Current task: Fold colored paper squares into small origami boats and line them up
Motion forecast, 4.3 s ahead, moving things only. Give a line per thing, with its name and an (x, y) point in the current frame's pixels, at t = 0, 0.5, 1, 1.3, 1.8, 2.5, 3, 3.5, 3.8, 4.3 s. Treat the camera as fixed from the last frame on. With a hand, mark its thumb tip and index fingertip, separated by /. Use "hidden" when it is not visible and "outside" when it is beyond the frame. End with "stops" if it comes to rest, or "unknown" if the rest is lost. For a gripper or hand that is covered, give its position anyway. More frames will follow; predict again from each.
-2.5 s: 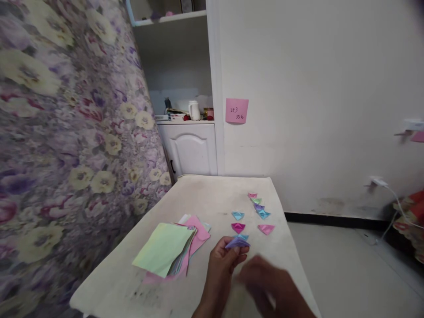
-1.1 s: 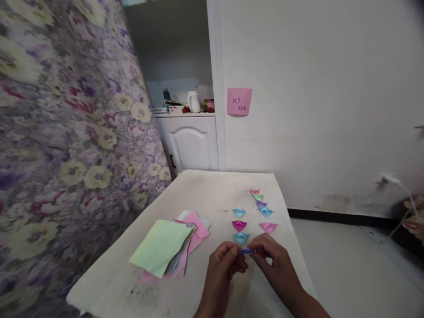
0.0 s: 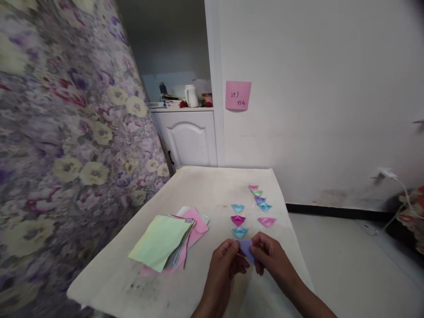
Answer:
left hand: (240, 243)/(243, 251) (244, 245)/(245, 249) (245, 246)/(247, 247) (245, 247)/(247, 248) (245, 248)/(246, 246) (247, 251)/(249, 242) (240, 244)/(249, 241) (240, 243)/(250, 240) (241, 244)/(249, 240) (252, 252)/(248, 252)
right hand: (248, 245)/(254, 251) (252, 241)/(253, 247) (254, 244)/(253, 248) (255, 243)/(254, 247) (255, 247)/(255, 251) (255, 249)/(254, 252) (256, 250)/(251, 253) (256, 254)/(246, 253) (256, 251)/(247, 252) (253, 249)/(253, 251)

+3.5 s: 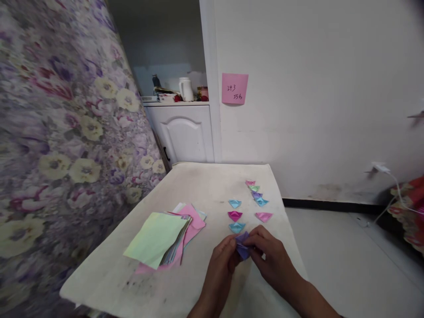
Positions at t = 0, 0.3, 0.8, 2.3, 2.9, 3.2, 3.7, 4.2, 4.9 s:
left hand: (236, 238)/(246, 236) (237, 240)/(245, 235) (248, 248)/(244, 248) (240, 243)/(243, 248) (242, 244)/(245, 242) (235, 239)/(241, 242) (236, 240)/(240, 243) (236, 241)/(234, 243) (239, 244)/(243, 243)

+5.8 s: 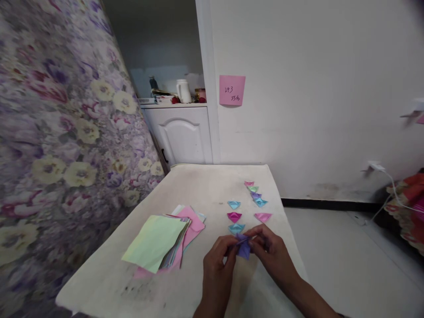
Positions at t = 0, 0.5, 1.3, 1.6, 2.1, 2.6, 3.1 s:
right hand: (249, 241)/(247, 238) (250, 243)/(247, 244) (248, 242)/(249, 243) (249, 246)/(248, 245) (251, 248)/(250, 247) (246, 257)/(241, 242) (246, 246)/(247, 245)

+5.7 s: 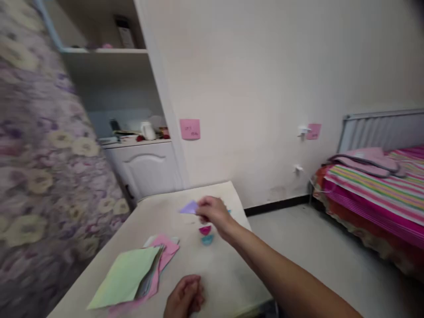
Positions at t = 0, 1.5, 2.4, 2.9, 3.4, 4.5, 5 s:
purple folded origami paper: (190, 208) (208, 247) (210, 251) stops
left hand: (201, 276)/(200, 277) (199, 246)/(205, 249) (206, 246)/(211, 254) (207, 249)/(209, 255) (203, 247)/(210, 251) stops
right hand: (192, 209)/(195, 209) (213, 245)/(215, 249) (215, 250)/(214, 253) (213, 250)/(216, 253) (215, 248)/(215, 249) stops

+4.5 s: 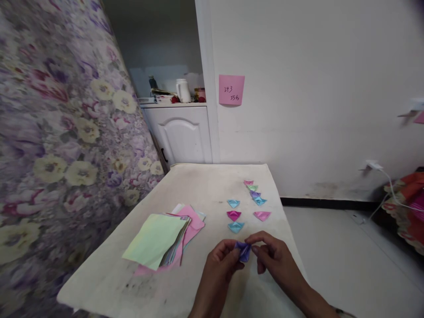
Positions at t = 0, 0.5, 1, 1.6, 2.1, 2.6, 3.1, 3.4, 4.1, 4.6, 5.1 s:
left hand: (241, 248)/(242, 246) (241, 247)/(242, 247) (244, 250)/(245, 248) (246, 256)/(245, 246) (244, 254)/(245, 246) (243, 253)/(245, 249) (239, 247)/(243, 244) (244, 251)/(244, 243) (243, 249)/(245, 246) (240, 245)/(243, 245) (246, 251)/(246, 249)
right hand: (253, 247)/(248, 244) (250, 246)/(248, 247) (252, 248)/(252, 251) (253, 251)/(251, 252) (255, 250)/(253, 252) (255, 251)/(253, 253) (254, 253)/(249, 249) (254, 251)/(248, 244) (256, 248)/(249, 246) (255, 248)/(249, 249) (254, 254)/(250, 253)

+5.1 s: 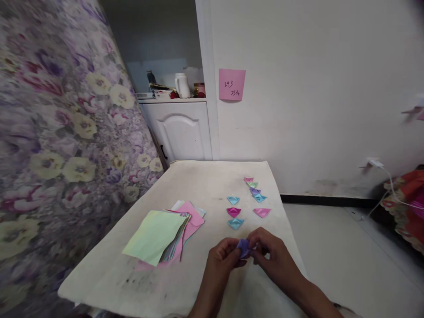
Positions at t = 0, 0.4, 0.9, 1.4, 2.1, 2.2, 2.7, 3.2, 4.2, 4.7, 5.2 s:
purple folded origami paper: (244, 248) (242, 249) (240, 248) (245, 250) (245, 245) (245, 245) (249, 245) (251, 244) (254, 260) (255, 255) (251, 252)
left hand: (246, 248)/(245, 245) (244, 248)/(242, 246) (239, 246)/(239, 245) (243, 244)/(249, 246) (244, 247)/(244, 252) (244, 247)/(243, 254) (243, 245)/(241, 258) (244, 246)/(244, 252) (250, 257)/(248, 264) (249, 253)/(248, 264) (250, 254)/(252, 259)
right hand: (254, 251)/(250, 250) (254, 251)/(246, 257) (253, 254)/(243, 259) (252, 246)/(250, 241) (247, 244)/(252, 248) (246, 246)/(251, 249) (247, 246)/(252, 250) (251, 246)/(252, 245) (255, 264)/(257, 260) (256, 261)/(254, 246) (258, 256)/(251, 250)

